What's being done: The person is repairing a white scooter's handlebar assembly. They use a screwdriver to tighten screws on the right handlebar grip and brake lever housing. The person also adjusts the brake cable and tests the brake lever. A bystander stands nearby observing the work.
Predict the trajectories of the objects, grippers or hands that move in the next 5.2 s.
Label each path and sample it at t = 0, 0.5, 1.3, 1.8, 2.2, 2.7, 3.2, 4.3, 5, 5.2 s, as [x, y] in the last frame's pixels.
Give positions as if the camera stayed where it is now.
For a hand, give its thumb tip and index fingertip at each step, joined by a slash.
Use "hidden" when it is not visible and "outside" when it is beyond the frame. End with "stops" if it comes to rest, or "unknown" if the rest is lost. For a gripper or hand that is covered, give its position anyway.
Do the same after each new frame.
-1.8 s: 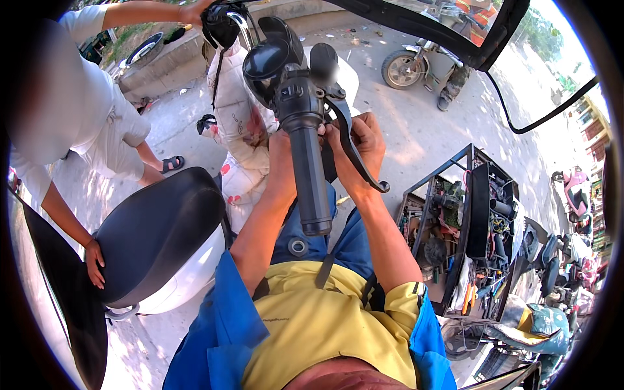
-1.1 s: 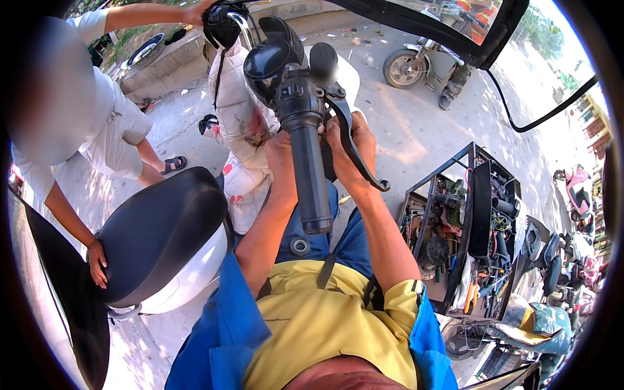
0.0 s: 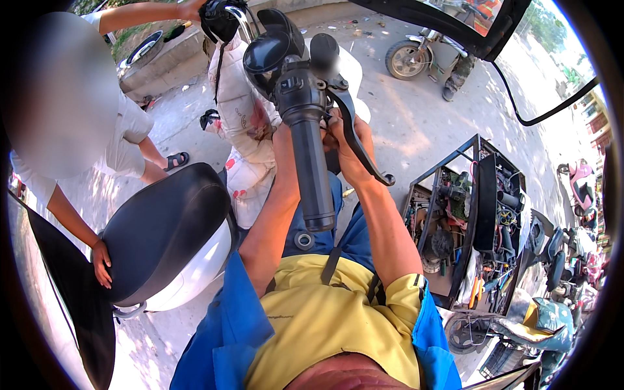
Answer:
left hand: [321, 124]/[322, 122] [315, 124]/[321, 125] [306, 115]/[314, 117] [311, 118]/[311, 113] [306, 117]/[307, 109] [314, 118]/[319, 117] [313, 119]/[319, 112] [330, 112]/[322, 110] [312, 113]/[312, 111] [311, 115]/[313, 112]
right hand: [332, 115]/[324, 118] [327, 117]/[330, 125] [329, 115]/[325, 118] [326, 112]/[319, 118] [326, 110]/[323, 117] [335, 115]/[331, 115] [326, 121]/[329, 120] [338, 118]/[335, 121] [338, 125]/[342, 120] [330, 127]/[335, 122]

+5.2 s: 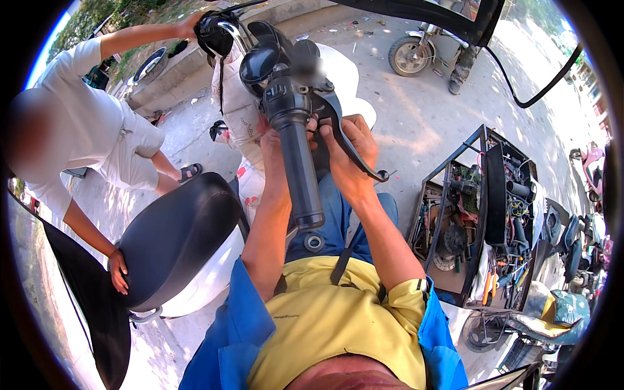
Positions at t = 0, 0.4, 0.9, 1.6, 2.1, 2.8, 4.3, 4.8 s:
left hand: [306, 119]/[309, 116] [311, 122]/[309, 117] [305, 127]/[307, 124] [306, 121]/[310, 119] [306, 126]/[311, 121] [305, 127]/[302, 115] [323, 111]/[317, 107] [309, 117]/[312, 119]
right hand: [326, 130]/[330, 124] [322, 124]/[327, 129] [323, 118]/[319, 127] [324, 118]/[330, 125] [323, 119]/[326, 119] [326, 114]/[318, 119] [331, 111]/[332, 110] [326, 121]/[328, 117]

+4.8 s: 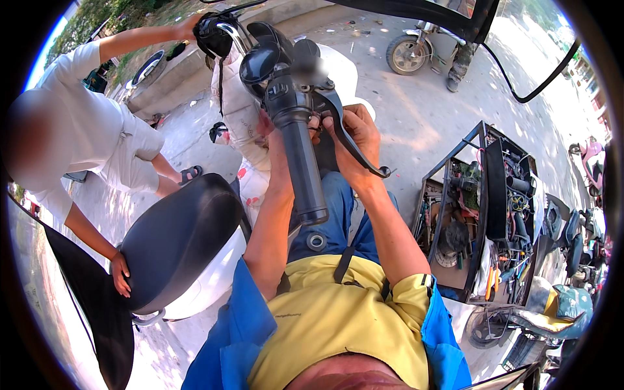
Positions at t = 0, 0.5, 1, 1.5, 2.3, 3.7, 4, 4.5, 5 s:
roll of black electrical tape: [316, 241] [316, 241] [316, 241] [316, 241] [316, 241] [335, 204] [334, 203] [335, 189] [332, 190]
left hand: [310, 115]/[312, 117] [303, 122]/[306, 119] [316, 117]/[312, 117] [315, 114]/[309, 110] [309, 114]/[310, 111] [317, 217]/[315, 208] [320, 219]/[317, 216] [323, 205]/[320, 201] [322, 208]/[317, 205]
right hand: [327, 119]/[328, 116] [322, 118]/[318, 121] [325, 118]/[322, 121] [326, 121]/[328, 122] [321, 116]/[317, 124] [331, 220]/[334, 209] [329, 220]/[334, 209] [330, 209]/[336, 196] [330, 210]/[335, 197]

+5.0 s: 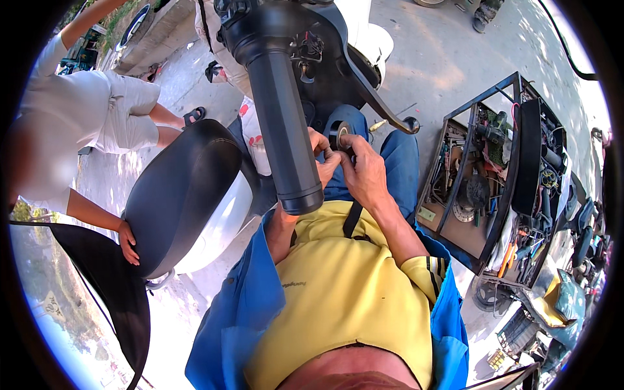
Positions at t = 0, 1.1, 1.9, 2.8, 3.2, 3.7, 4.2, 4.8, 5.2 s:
roll of black electrical tape: [339, 136] hidden [354, 41] [355, 33] [355, 35] hidden hidden hidden hidden
left hand: [330, 153]/[323, 150] [338, 102]/[338, 101] [313, 60]/[316, 53] [314, 52]/[320, 48] [318, 50]/[323, 45] [312, 54]/[315, 53] [313, 55]/[309, 47] [315, 57]/[315, 48] [305, 66]/[292, 48]
right hand: [338, 156]/[345, 140] [370, 104]/[368, 95] [341, 49]/[339, 47] [352, 48]/[356, 39] [351, 47]/[356, 39] [334, 50]/[344, 50] [332, 50]/[334, 49] [318, 47]/[318, 46] [317, 56]/[313, 52]

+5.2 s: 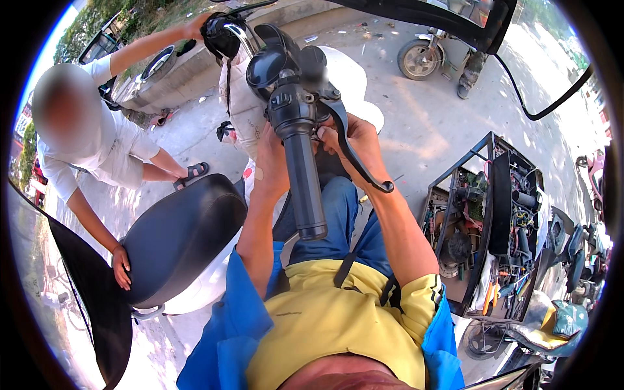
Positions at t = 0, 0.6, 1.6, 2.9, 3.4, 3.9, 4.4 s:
roll of black electrical tape: hidden hidden [271, 148] [275, 157] [293, 164] [336, 150] hidden
left hand: [312, 139]/[303, 123] [287, 133]/[286, 120] [285, 154]/[284, 140] [288, 152]/[294, 157] [295, 151]/[299, 153] [324, 151]/[312, 142] [328, 146]/[322, 142]
right hand: [322, 132]/[319, 128] [319, 128]/[311, 127] [315, 132]/[318, 143] [350, 116]/[345, 122] [319, 158]/[319, 152] [327, 152]/[335, 140] [334, 144]/[334, 145]

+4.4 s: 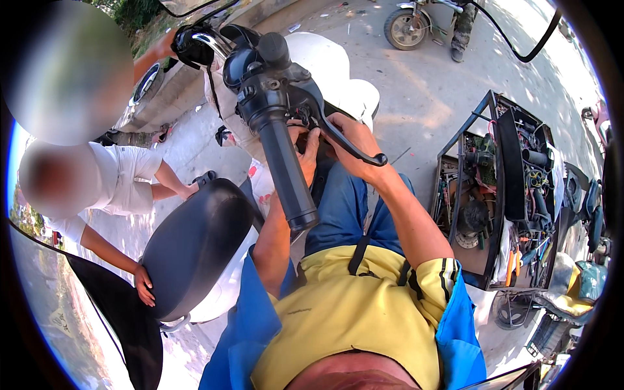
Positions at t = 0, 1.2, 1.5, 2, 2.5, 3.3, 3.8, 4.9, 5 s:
left hand: [316, 132]/[310, 129] [284, 132]/[277, 128] [288, 127]/[275, 125] [275, 127]/[268, 128] [250, 133]/[267, 133] [281, 125]/[292, 126] [279, 124]/[282, 122] [276, 131]/[279, 114] [277, 126]/[277, 115]
right hand: [323, 129]/[325, 130] [340, 242]/[341, 239] [337, 235]/[342, 232] [302, 114]/[295, 121] [301, 117]/[297, 123] [302, 114]/[307, 127] [301, 118]/[305, 126] [322, 108]/[312, 111] [321, 107]/[312, 112]

